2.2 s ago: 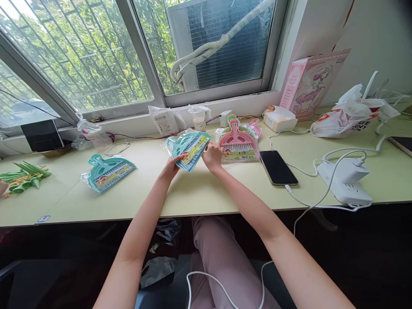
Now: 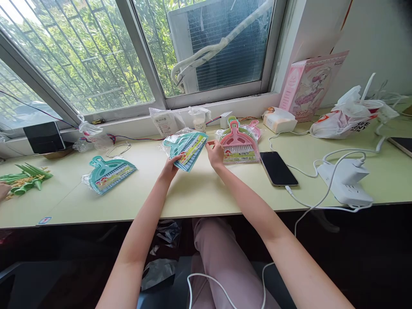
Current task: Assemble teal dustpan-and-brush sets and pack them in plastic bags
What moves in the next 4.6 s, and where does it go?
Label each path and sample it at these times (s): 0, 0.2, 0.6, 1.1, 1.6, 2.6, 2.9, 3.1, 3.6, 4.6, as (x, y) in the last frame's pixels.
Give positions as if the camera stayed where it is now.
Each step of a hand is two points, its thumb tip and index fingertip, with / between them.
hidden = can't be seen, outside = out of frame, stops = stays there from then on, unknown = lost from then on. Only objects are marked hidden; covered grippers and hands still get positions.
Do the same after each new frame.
teal dustpan-and-brush set: (187, 149) (188, 149) (188, 150) (189, 150) (188, 150) (190, 152) (191, 152) (191, 153) (182, 148) (193, 142)
left hand: (183, 155)/(184, 152) (182, 155)/(183, 152) (181, 155)/(183, 153) (182, 156)/(184, 152) (181, 155)/(182, 151) (183, 156)/(184, 153) (183, 157)/(184, 152) (182, 157)/(184, 153) (178, 153)/(177, 149) (189, 157)/(193, 152)
right hand: (206, 143)/(207, 145) (206, 143)/(207, 145) (205, 138)/(206, 137) (202, 143)/(204, 144) (198, 147)/(200, 145) (205, 148)/(203, 151) (206, 142)/(203, 151) (209, 137)/(208, 149) (201, 138)/(199, 146) (199, 148)/(201, 148)

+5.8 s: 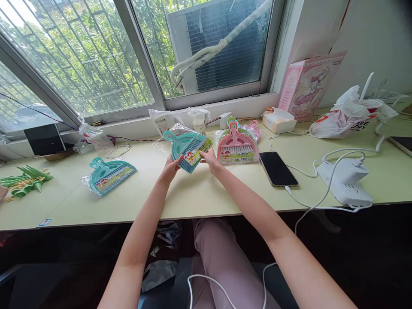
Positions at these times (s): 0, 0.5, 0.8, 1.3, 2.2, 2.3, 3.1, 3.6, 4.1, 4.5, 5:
teal dustpan-and-brush set: (190, 149) (191, 149) (191, 149) (194, 151) (194, 148) (195, 146) (190, 155) (191, 158) (188, 160) (188, 159) (193, 149)
left hand: (184, 155)/(182, 148) (189, 158)/(184, 147) (191, 162)/(185, 149) (193, 163)/(187, 150) (194, 162)/(188, 151) (195, 163)/(189, 152) (190, 160)/(193, 150) (190, 163)/(196, 155) (187, 162)/(193, 153) (191, 161)/(196, 155) (196, 165)/(204, 157)

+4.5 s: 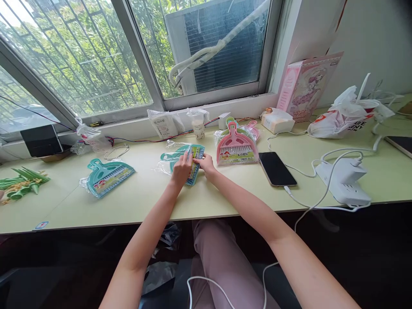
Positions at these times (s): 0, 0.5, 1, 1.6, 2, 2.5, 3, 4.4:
teal dustpan-and-brush set: (187, 160) (192, 150) (195, 146) (192, 146) (197, 141) (191, 145) stops
left hand: (190, 162)/(195, 155) (195, 165)/(203, 158) (194, 161)/(199, 155) (184, 150)/(187, 149) (198, 162)/(204, 159) (190, 154)/(189, 151) (195, 159)/(193, 154) (193, 158)/(192, 153)
right hand: (191, 159)/(195, 156) (198, 151)/(203, 150) (201, 146)/(207, 145) (199, 147)/(205, 147) (203, 144)/(209, 143) (197, 147)/(204, 149) (200, 147)/(205, 146) (194, 153)/(201, 150)

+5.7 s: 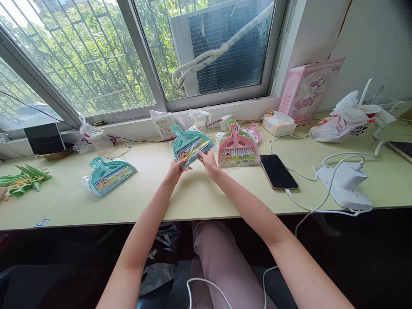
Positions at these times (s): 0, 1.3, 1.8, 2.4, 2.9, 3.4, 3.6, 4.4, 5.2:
teal dustpan-and-brush set: (191, 147) (189, 153) (189, 153) (188, 151) (195, 140) (184, 144) (185, 145) (185, 146) (262, 131)
left hand: (188, 159)/(188, 155) (182, 163)/(182, 165) (184, 164)/(184, 165) (183, 163)/(184, 164) (181, 163)/(184, 153) (174, 152)/(176, 155) (175, 154)/(176, 157) (171, 151)/(178, 156) (222, 169)/(222, 160)
right hand: (198, 151)/(196, 150) (199, 146)/(197, 149) (202, 149)/(198, 152) (200, 150)/(201, 145) (207, 146)/(208, 145) (195, 148)/(198, 146) (198, 149)/(199, 147) (193, 150)/(195, 146) (271, 142)/(273, 140)

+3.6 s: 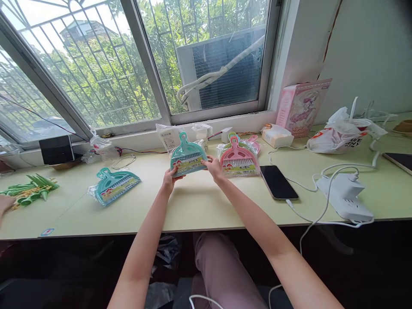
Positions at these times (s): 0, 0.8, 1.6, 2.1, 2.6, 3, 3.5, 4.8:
teal dustpan-and-brush set: (188, 156) (187, 157) (256, 144) (235, 162) (234, 161) (234, 161) (234, 159) (238, 154)
left hand: (179, 164)/(179, 167) (175, 162)/(181, 166) (223, 179)/(223, 171) (221, 175)/(219, 168) (217, 165)/(218, 167) (223, 177)/(218, 162) (219, 173)/(214, 162) (107, 199)/(95, 201)
right hand: (200, 160)/(201, 158) (196, 161)/(197, 157) (269, 154)/(271, 151) (248, 167)/(251, 164) (251, 169)/(255, 164) (251, 170)/(253, 157) (222, 163)/(222, 152) (225, 158)/(223, 149)

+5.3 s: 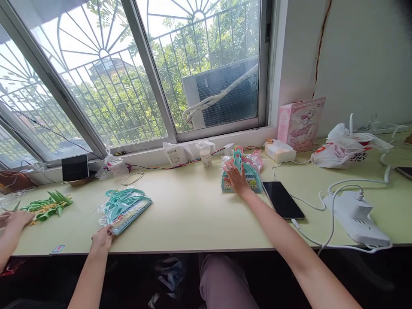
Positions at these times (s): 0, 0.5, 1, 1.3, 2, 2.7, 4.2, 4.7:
teal dustpan-and-brush set: (241, 175) (239, 177) (234, 181) (232, 196) stops
teal dustpan-and-brush set: (142, 192) (160, 183) (176, 174) (183, 176) (189, 177) (180, 176) (191, 182) (190, 184)
clear plastic bag: hidden hidden hidden hidden hidden hidden (176, 183) (161, 186)
right hand: (224, 177)/(221, 168) (224, 178)/(219, 169) (222, 183)/(213, 182) (212, 190)/(207, 192) (197, 189)/(190, 183) (196, 189)/(193, 188) (200, 183)/(203, 179) (199, 184)/(202, 179)

